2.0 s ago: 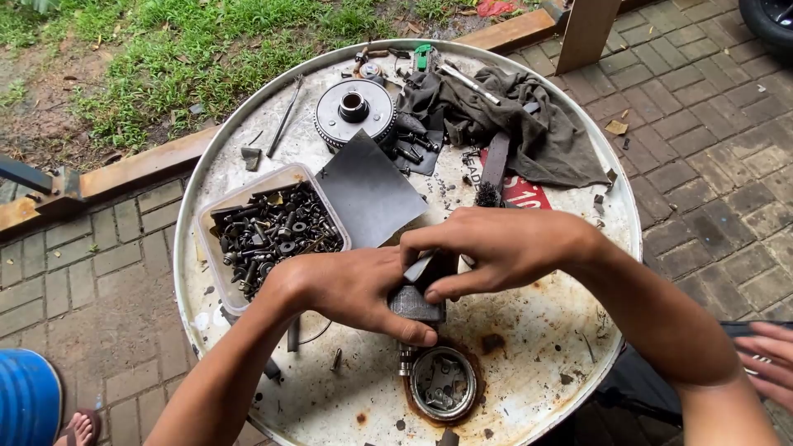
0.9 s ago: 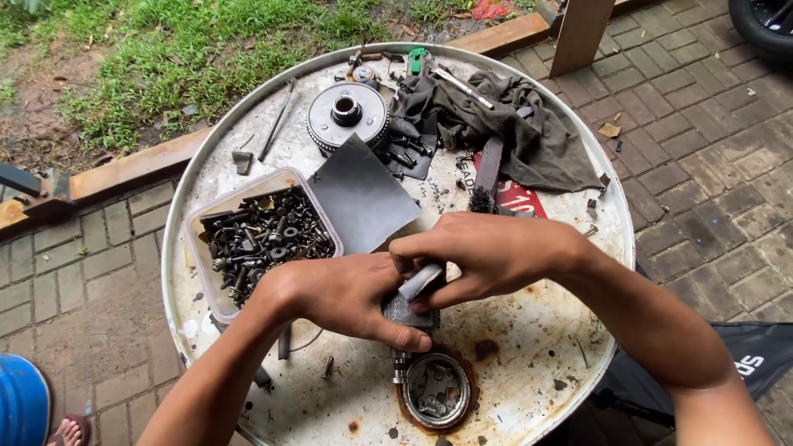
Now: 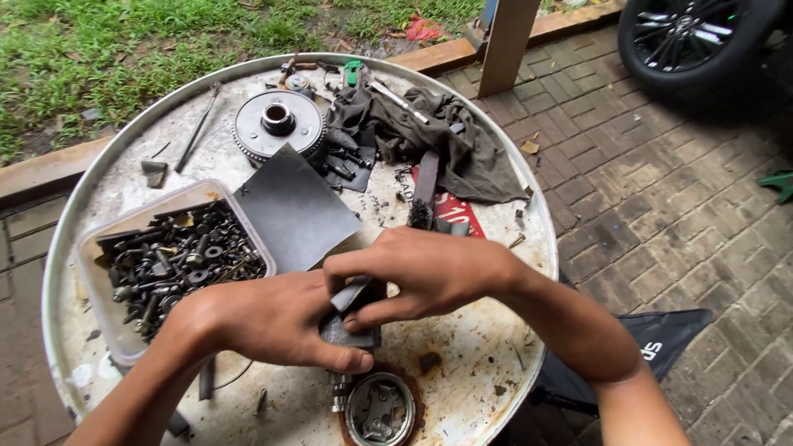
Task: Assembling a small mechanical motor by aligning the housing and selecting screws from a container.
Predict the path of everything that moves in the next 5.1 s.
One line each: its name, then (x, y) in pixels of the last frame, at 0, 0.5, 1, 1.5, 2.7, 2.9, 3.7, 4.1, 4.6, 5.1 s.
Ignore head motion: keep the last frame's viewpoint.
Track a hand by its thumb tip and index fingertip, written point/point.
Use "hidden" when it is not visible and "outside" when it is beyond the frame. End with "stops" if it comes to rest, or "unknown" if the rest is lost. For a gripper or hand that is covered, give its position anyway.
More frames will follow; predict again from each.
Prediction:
small folded piece of sandpaper: (352, 294) (364, 294) (352, 292) (342, 302) (378, 265) (382, 270) (381, 294) (372, 296) (357, 335) (336, 413)
metal crankshaft assembly: (349, 332) (350, 334) (347, 335) (346, 337) (348, 333) (349, 332) (350, 331) (351, 329) (334, 367) (320, 437)
left hand: (371, 366)/(334, 341) (372, 368)/(373, 320) (370, 366)/(359, 332) (366, 365)/(346, 336) (367, 371)/(363, 293) (371, 369)/(365, 280) (376, 365)/(347, 318) (376, 363)/(326, 332) (355, 410)/(372, 336) (315, 417)/(310, 401)
right hand: (350, 332)/(341, 303) (365, 331)/(341, 299) (362, 335)/(334, 302) (353, 333)/(336, 307) (356, 290)/(360, 275) (351, 300)/(344, 287) (356, 321)/(364, 303) (351, 325)/(357, 301) (333, 368)/(327, 340) outside/(332, 394)

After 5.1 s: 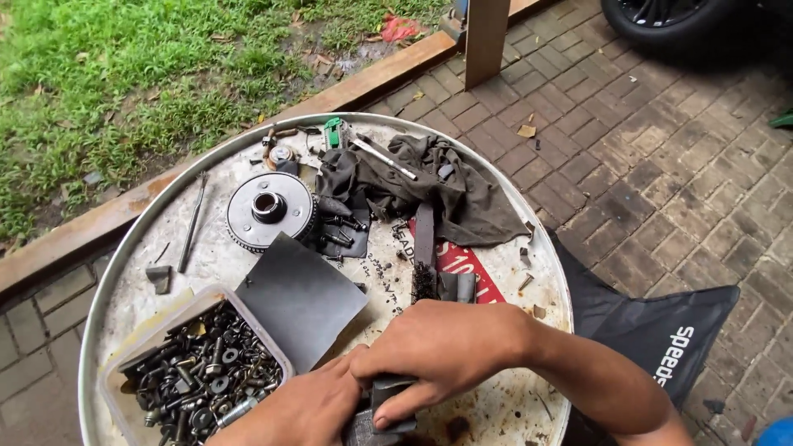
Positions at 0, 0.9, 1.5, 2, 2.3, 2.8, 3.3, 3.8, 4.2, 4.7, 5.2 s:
small folded piece of sandpaper: (392, 396) (401, 322) (394, 340) (398, 329) (417, 319) (413, 324) (397, 325) (415, 320) (418, 287) (413, 301) (390, 316)
metal crankshaft assembly: (369, 429) (386, 346) (379, 349) (384, 344) (390, 339) (386, 340) (384, 341) (386, 340) (387, 341) (378, 341) (382, 346)
left hand: (364, 410)/(356, 399) (404, 384)/(395, 320) (395, 376)/(396, 317) (397, 373)/(384, 329) (402, 372)/(401, 307) (401, 376)/(400, 312) (399, 375)/(399, 311) (400, 380)/(410, 283) (403, 380)/(393, 315) (380, 393)/(402, 277) (379, 385)/(364, 337)
right hand: (378, 426)/(385, 382) (382, 329)/(388, 320) (392, 328)/(395, 326) (379, 320)/(376, 318) (396, 326)/(383, 307) (401, 321)/(387, 305) (388, 330)/(369, 308) (397, 331)/(390, 301) (391, 303)/(390, 281) (390, 325)/(401, 311) (366, 347)/(391, 321)

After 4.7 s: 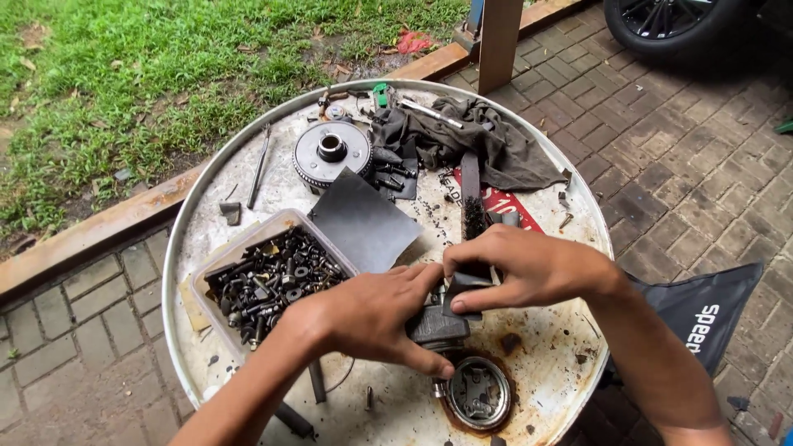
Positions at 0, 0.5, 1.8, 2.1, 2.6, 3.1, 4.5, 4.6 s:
small folded piece of sandpaper: (470, 286) (448, 303) (461, 297) (453, 309) (448, 299) (445, 301) (450, 296) (474, 287)
left hand: (449, 378)/(453, 264) (445, 370)/(420, 325) (450, 372)/(442, 253) (454, 377)/(435, 301) (456, 376)/(436, 290) (453, 370)/(443, 265) (453, 379)/(430, 300) (453, 376)/(431, 301)
right hand: (450, 310)/(458, 297) (427, 334)/(449, 307) (448, 326)/(428, 304) (433, 322)/(428, 302) (429, 318)/(425, 299) (429, 329)/(419, 302) (436, 322)/(425, 302) (446, 320)/(434, 300)

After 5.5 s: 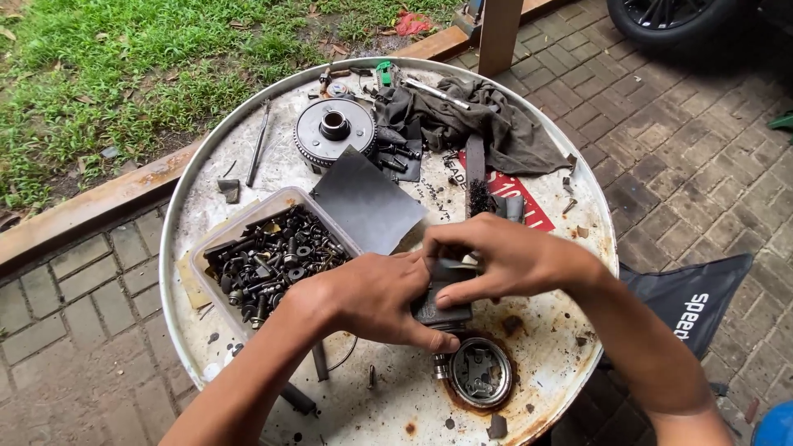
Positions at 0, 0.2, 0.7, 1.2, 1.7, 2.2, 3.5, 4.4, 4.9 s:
small folded piece of sandpaper: (455, 274) (451, 274) (477, 274) (460, 278) (463, 277) (470, 274) (468, 270) (461, 255) (450, 263)
left hand: (455, 353)/(424, 293) (459, 353)/(428, 290) (457, 355)/(427, 285) (462, 349)/(435, 280) (453, 352)/(429, 280) (447, 355)/(426, 282) (450, 357)/(426, 284) (445, 359)/(439, 281) (448, 356)/(427, 297)
right hand: (436, 300)/(429, 274) (435, 309)/(428, 275) (453, 292)/(453, 282) (436, 302)/(436, 293) (437, 299)/(438, 295) (440, 295)/(443, 291) (447, 288)/(440, 284) (453, 284)/(450, 274) (429, 294)/(439, 286)

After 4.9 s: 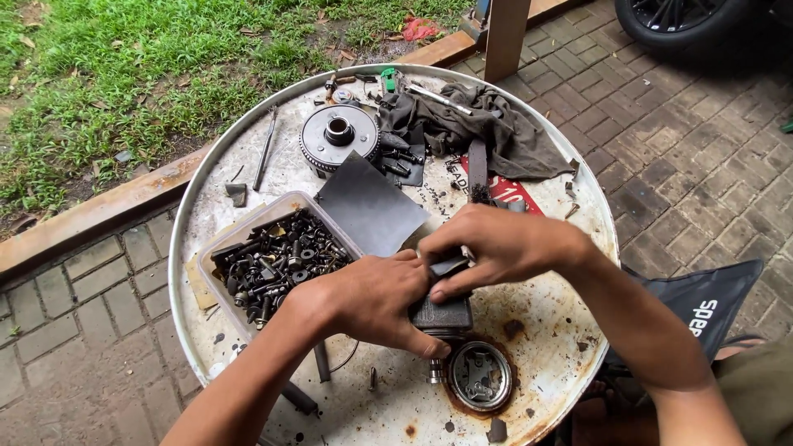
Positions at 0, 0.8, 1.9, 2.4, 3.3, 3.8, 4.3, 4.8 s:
small folded piece of sandpaper: (449, 265) (447, 269) (474, 251) (466, 265) (473, 272) (466, 274) stops
left hand: (445, 357)/(427, 299) (438, 361)/(410, 312) (443, 371)/(417, 302) (445, 369)/(422, 301) (449, 373)/(426, 299) (448, 367)/(429, 287) (441, 367)/(431, 278) (444, 368)/(424, 296)
right hand: (428, 296)/(437, 288) (424, 299)/(442, 286) (444, 285)/(457, 278) (450, 293)/(447, 283) (447, 297)/(448, 304) (442, 294)/(441, 299) (441, 297)/(445, 300) (438, 298)/(439, 302)

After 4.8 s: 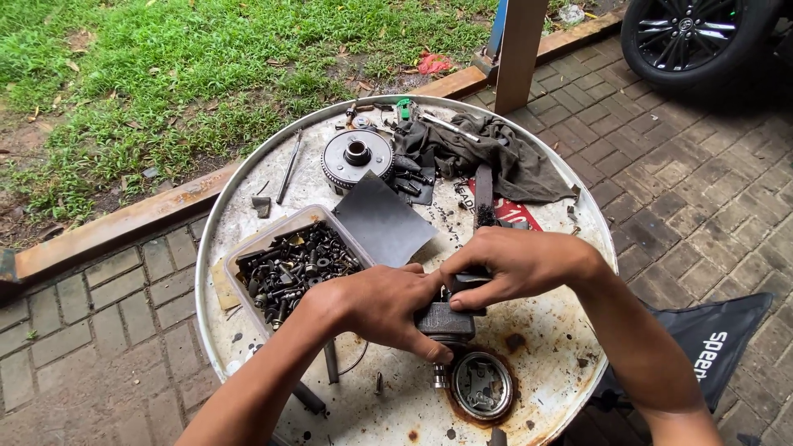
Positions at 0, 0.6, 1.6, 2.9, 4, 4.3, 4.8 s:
small folded piece of sandpaper: (471, 282) (461, 287) (465, 286) (459, 282) (472, 280) (471, 281) (453, 286)
left hand: (446, 366)/(430, 303) (447, 363)/(428, 309) (444, 366)/(426, 309) (446, 362)/(419, 314) (446, 368)/(434, 289) (446, 368)/(431, 301) (450, 365)/(419, 318)
right hand: (443, 301)/(443, 306) (438, 308)/(449, 302) (450, 300)/(451, 288) (439, 302)/(448, 299) (441, 295)/(455, 303) (439, 296)/(456, 307) (432, 301)/(445, 308)

